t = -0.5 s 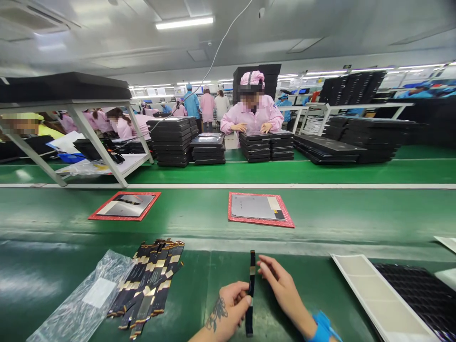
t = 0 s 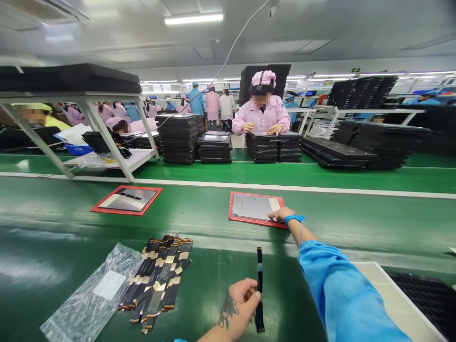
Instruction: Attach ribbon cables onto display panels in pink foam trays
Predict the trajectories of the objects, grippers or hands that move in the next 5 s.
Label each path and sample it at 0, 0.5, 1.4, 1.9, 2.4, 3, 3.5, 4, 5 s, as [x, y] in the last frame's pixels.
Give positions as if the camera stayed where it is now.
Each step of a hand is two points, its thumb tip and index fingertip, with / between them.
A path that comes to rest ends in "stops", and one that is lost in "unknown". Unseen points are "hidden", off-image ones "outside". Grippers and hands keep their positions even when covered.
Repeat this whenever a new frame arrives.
display panel in pink foam tray: [256, 208] [249, 209] [264, 298] stops
left hand: [261, 294]/[263, 293] [262, 291]/[261, 291] [263, 302]/[258, 290] [267, 305]/[265, 293] [249, 336]/[256, 328] outside outside stops
right hand: [271, 204]/[276, 205] [263, 200]/[264, 204] [278, 335]/outside [261, 321]/[270, 332] [260, 312]/[265, 321] [258, 317]/[267, 326] [258, 320]/[266, 327] stops

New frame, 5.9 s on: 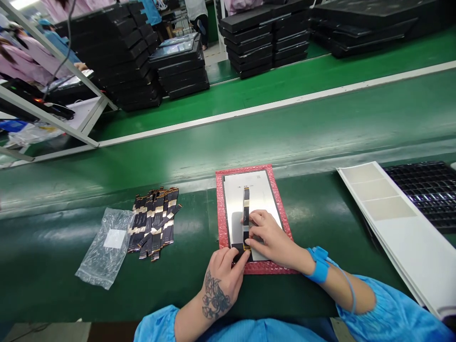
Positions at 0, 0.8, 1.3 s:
left hand: [237, 264]/[248, 251] [236, 263]/[249, 247] [218, 267]/[216, 245]
right hand: [247, 238]/[252, 243] [257, 212]/[262, 200] [256, 217]/[256, 204]

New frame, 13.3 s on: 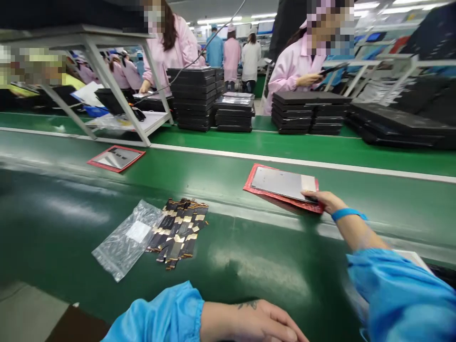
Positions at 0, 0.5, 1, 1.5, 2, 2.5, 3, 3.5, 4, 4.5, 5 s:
display panel in pink foam tray: hidden [284, 253] [272, 267] stops
black ribbon cable: hidden hidden [171, 237] [277, 253] [275, 254] [272, 260] [268, 265] [266, 268] [264, 268] [264, 267] [267, 269]
left hand: [294, 341]/outside [205, 259]/[211, 252] [167, 245]/[165, 249] [276, 276]/[269, 276] [266, 279]/[267, 279] [257, 316]/[267, 307] [256, 317]/[266, 310] [253, 321]/[265, 315] [255, 327]/[266, 315] [258, 331]/[264, 309] [254, 336]/[258, 304]

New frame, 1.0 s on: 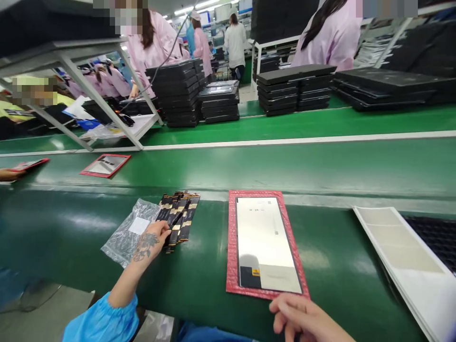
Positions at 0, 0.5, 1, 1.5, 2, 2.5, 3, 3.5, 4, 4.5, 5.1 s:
display panel in pink foam tray: [262, 240] [262, 240] [262, 240] [262, 240] [262, 240] [262, 240] [262, 240] [262, 240] [264, 238] [262, 244] [234, 198]
black ribbon cable: [171, 224] [261, 224] [265, 227] [263, 233] [259, 238] [257, 240] [255, 240] [255, 240] [257, 241] [256, 245] [231, 190]
left hand: [169, 230]/[167, 234] [259, 243]/[255, 245] [254, 248]/[257, 249] [248, 279]/[258, 271] [248, 280]/[257, 274] [245, 284]/[256, 278] [247, 287]/[257, 278] [250, 291]/[256, 273] [247, 295]/[249, 270] [243, 277]/[242, 258] [209, 194]/[209, 186]

